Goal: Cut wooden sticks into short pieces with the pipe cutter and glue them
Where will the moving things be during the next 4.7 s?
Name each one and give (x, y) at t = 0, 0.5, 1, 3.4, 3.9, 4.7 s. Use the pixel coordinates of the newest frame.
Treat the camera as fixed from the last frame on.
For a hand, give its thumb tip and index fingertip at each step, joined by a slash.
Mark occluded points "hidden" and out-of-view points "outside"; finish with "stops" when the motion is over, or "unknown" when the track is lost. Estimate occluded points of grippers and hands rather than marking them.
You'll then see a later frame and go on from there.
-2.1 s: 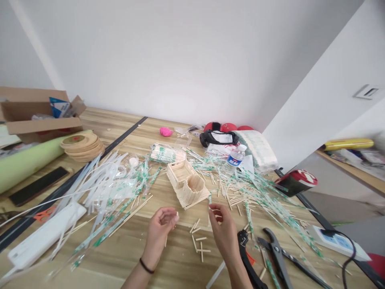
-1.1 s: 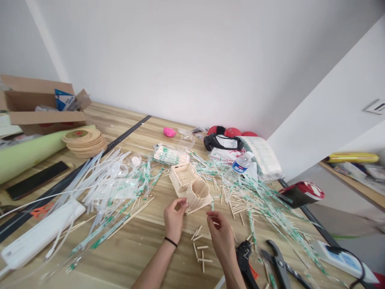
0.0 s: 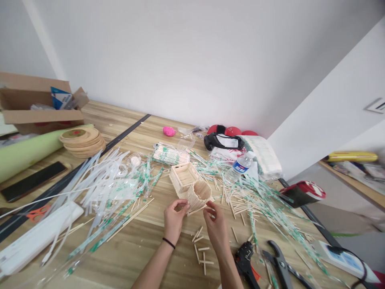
left hand: (189, 203)/(187, 201) (186, 206)/(188, 202) (184, 214)/(189, 202) (178, 206)/(182, 200) (182, 208)/(180, 203) (184, 208)/(182, 203)
right hand: (205, 208)/(206, 202) (194, 206)/(205, 191) (193, 204)/(201, 192) unknown

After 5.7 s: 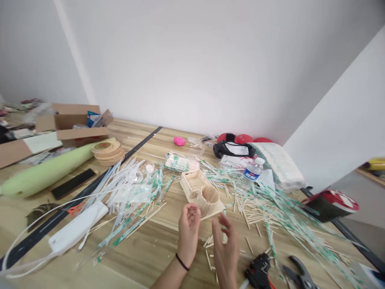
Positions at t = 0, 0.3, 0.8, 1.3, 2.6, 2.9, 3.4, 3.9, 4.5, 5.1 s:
bunch of long wooden sticks: (149, 215) (149, 215) (149, 215) (149, 215) (148, 218) (147, 220) (148, 224) (150, 228) (149, 226) (150, 230)
left hand: (199, 210)/(197, 208) (203, 238)/(207, 233) (170, 252)/(174, 242) (154, 238)/(153, 221) (152, 209)/(149, 203) (152, 211)/(149, 205) (146, 217)/(147, 220) (148, 221)/(150, 220) (149, 222)/(151, 219) (149, 221)/(150, 216)
right hand: (215, 222)/(220, 213) (207, 238)/(202, 226) (197, 242)/(195, 257) (205, 239)/(204, 254) (207, 238)/(205, 253) (206, 238)/(205, 254) (211, 234)/(208, 250) (211, 210)/(216, 200) (199, 193)/(200, 185) (197, 197)/(200, 183)

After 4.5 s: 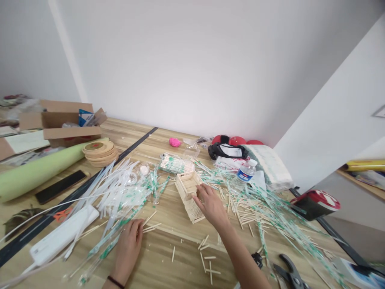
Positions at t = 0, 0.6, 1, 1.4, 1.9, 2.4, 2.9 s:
left hand: (143, 225)/(145, 222) (143, 225)/(144, 219) (168, 223)/(164, 203) (202, 209)/(207, 200) (203, 202)/(206, 205) (203, 203)/(207, 205) (201, 204)/(201, 187)
right hand: (194, 195)/(196, 186) (192, 199)/(196, 185) (200, 209)/(206, 180) (201, 208)/(206, 183) stops

